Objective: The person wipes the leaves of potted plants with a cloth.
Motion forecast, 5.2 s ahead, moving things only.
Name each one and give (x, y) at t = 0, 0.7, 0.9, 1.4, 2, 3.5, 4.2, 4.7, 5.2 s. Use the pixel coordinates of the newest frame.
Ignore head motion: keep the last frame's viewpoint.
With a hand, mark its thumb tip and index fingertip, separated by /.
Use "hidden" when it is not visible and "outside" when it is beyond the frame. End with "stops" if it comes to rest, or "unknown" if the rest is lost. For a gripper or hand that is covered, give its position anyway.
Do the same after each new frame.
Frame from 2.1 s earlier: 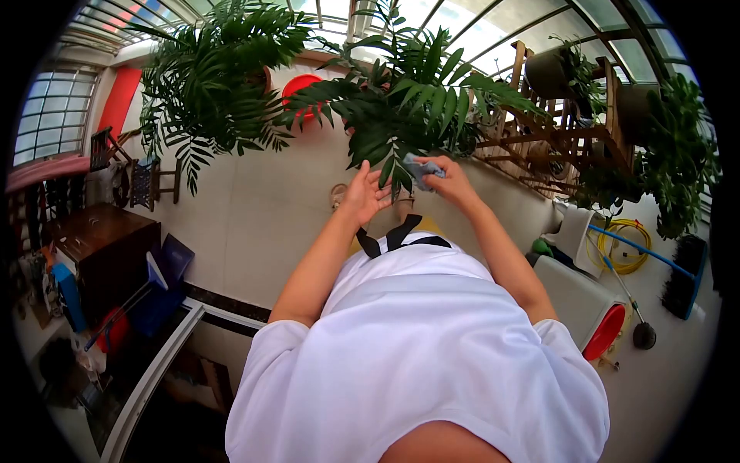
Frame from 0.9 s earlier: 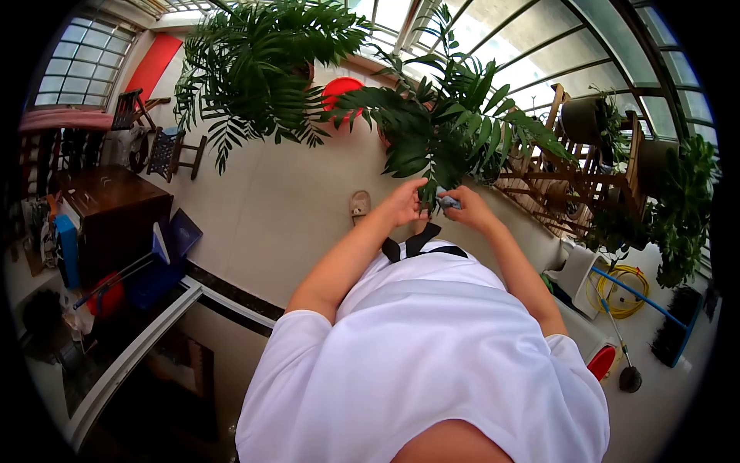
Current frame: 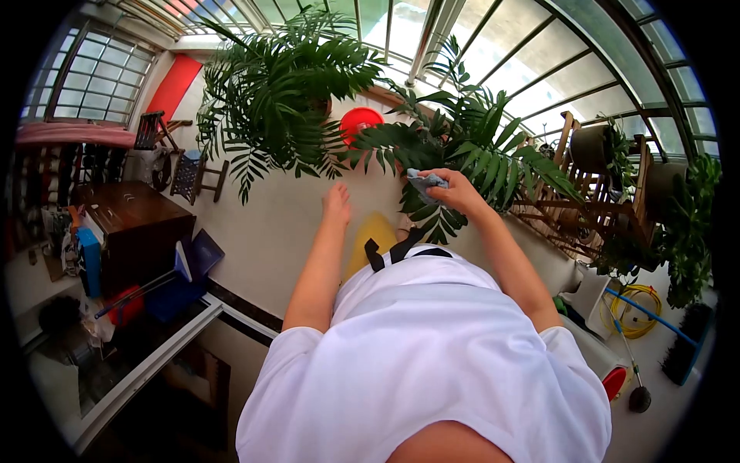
small blue-grey cloth: (425, 184) (389, 129) (384, 128) (362, 129) (372, 139) (440, 139) (450, 122) (419, 126) (510, 144)
left hand: (337, 180)/(339, 182) (345, 131)/(361, 148) (343, 120)/(363, 133) (345, 105)/(371, 125) (343, 108)/(371, 129) (417, 92)/(418, 90) (425, 111)/(430, 111) (420, 105)/(422, 111) (475, 151)/(478, 159)
right hand: (431, 193)/(421, 177) (389, 137)/(390, 124) (382, 135)/(385, 126) (362, 140)/(362, 127) (370, 147)/(369, 136) (437, 141)/(440, 127) (443, 124)/(452, 116) (422, 135)/(422, 121) (510, 148)/(515, 135)

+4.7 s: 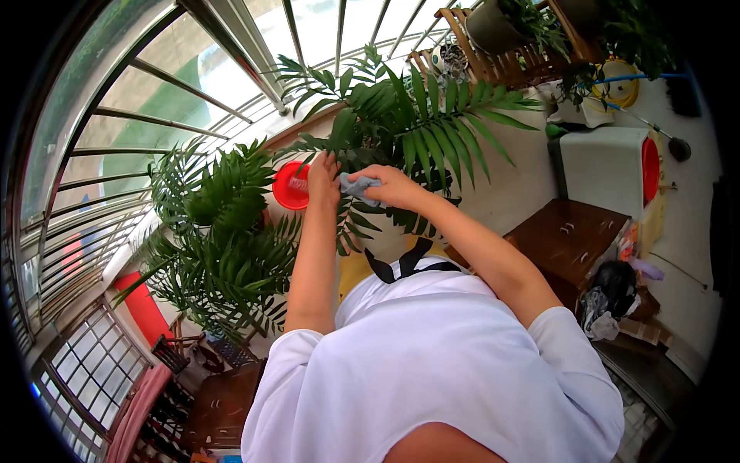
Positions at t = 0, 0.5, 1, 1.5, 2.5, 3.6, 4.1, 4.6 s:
small blue-grey cloth: (358, 188) (450, 130) (413, 148) (405, 158) (425, 200) (401, 190) (405, 225) (404, 215)
left hand: (330, 153)/(333, 150) (412, 141)/(419, 142) (410, 165)/(414, 157) (398, 164)/(410, 156) (395, 203)/(390, 206) (381, 198)/(389, 199) (377, 194)/(392, 195) (383, 192)/(394, 192)
right hand: (370, 194)/(354, 179) (454, 136)/(445, 113) (426, 156)/(413, 146) (421, 180)/(409, 170) (433, 209)/(423, 196) (405, 201)/(398, 183) (416, 231)/(404, 226) (412, 223)/(399, 212)

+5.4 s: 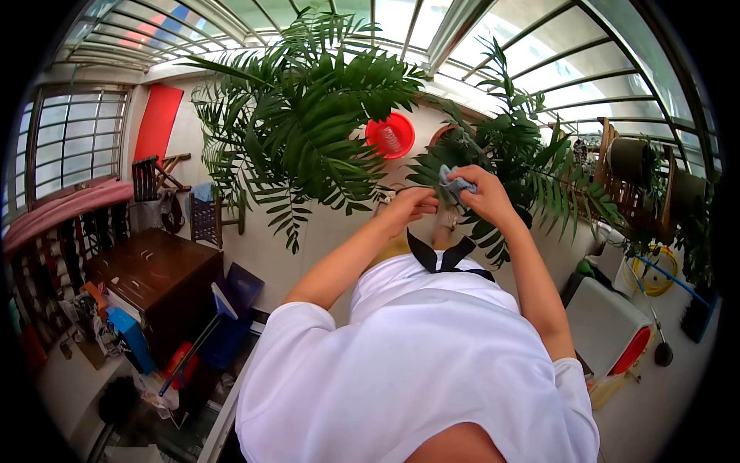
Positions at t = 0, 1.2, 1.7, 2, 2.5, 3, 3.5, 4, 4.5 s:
small blue-grey cloth: (454, 184) (336, 245) (389, 251) (321, 232) (315, 223) (285, 209) (263, 227) (262, 229) (305, 149)
left hand: (427, 192)/(434, 194) (288, 194)/(318, 181) (311, 213)/(322, 208) (278, 211)/(283, 208) (307, 214)/(298, 200) (266, 193)/(282, 196) (251, 186)/(271, 189) (259, 191)/(279, 194) (266, 189)/(274, 184)
right hand: (466, 192)/(452, 175) (348, 253)/(329, 241) (389, 256)/(381, 240) (323, 238)/(317, 223) (316, 229)/(314, 216) (291, 220)/(285, 203) (274, 237)/(264, 224) (270, 236)/(261, 224) (310, 159)/(307, 141)

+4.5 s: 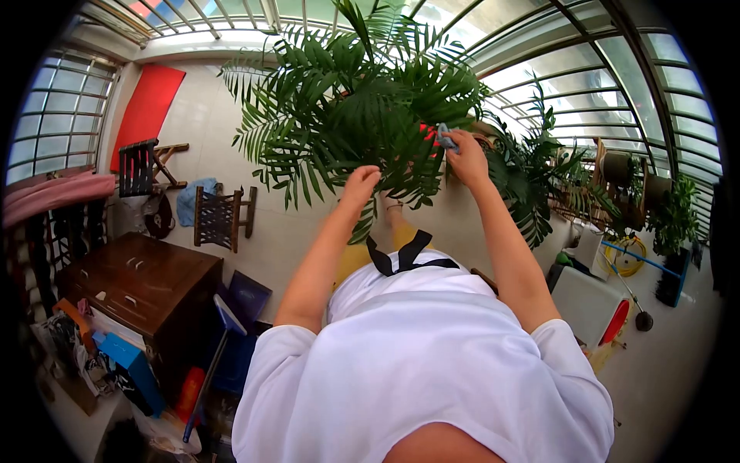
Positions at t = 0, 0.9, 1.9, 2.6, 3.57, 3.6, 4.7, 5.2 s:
small blue-grey cloth: (444, 138) (470, 133) (465, 152) (466, 129) (471, 141) (462, 144) (433, 125) (436, 131)
left hand: (379, 173)/(379, 169) (446, 147)/(455, 145) (429, 161)/(429, 158) (420, 169)/(421, 165) (424, 166)/(429, 165) (424, 166)/(430, 165) (429, 167)/(434, 163) (438, 176)/(439, 166)
right hand: (451, 148)/(446, 131) (474, 147)/(470, 127) (473, 167)/(472, 151) (477, 144)/(474, 128) (475, 161)/(474, 143) (468, 163)/(465, 145) (444, 143)/(436, 128) (445, 149)/(436, 131)

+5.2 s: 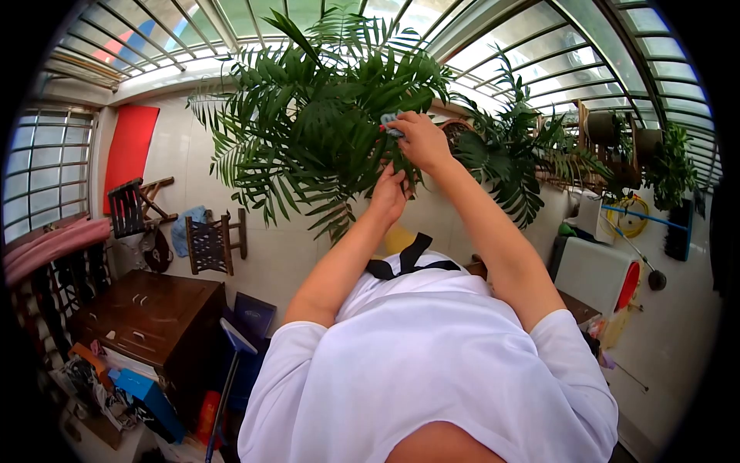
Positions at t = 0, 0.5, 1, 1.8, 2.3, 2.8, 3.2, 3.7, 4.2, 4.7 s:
small blue-grey cloth: (392, 124) (428, 157) (415, 156) (392, 129) (296, 120) (320, 114) (328, 143) (336, 137) (336, 135) (324, 115)
left hand: (404, 169)/(404, 159) (361, 148)/(341, 130) (363, 138)/(364, 123) (354, 175)/(361, 159) (332, 176)/(341, 160) (324, 175)/(334, 161) (328, 178)/(338, 164) (309, 131)/(316, 113) (323, 118)/(334, 96) (269, 84)/(282, 78)
right hand: (405, 140)/(392, 124) (441, 171)/(430, 155) (428, 166)/(417, 148) (406, 137)/(391, 121) (313, 127)/(297, 121) (333, 118)/(320, 106) (340, 142)/(328, 140) (333, 131)/(331, 125) (331, 129)/(327, 121) (327, 104)/(325, 104)

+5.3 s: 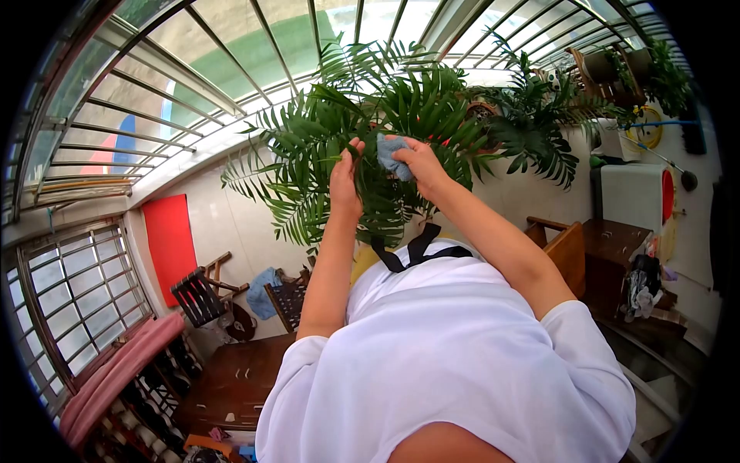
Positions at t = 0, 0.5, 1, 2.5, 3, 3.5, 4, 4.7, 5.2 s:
small blue-grey cloth: (393, 155) (432, 129) (478, 151) (452, 135) (389, 173) (401, 210) (450, 153) (477, 147) (480, 166)
left hand: (341, 152)/(353, 140) (337, 116)/(324, 103) (402, 178)/(394, 152) (409, 207)/(411, 180) (395, 214)/(394, 197) (380, 189)/(395, 179) (348, 190)/(362, 181) (333, 175)/(346, 170) (361, 217)/(372, 210)
right hand: (393, 153)/(384, 139) (441, 128)/(430, 109) (481, 153)/(477, 141) (463, 146)/(456, 132) (407, 182)/(392, 176) (420, 214)/(402, 206) (457, 157)/(452, 143) (484, 147)/(485, 135) (487, 168)/(487, 153)

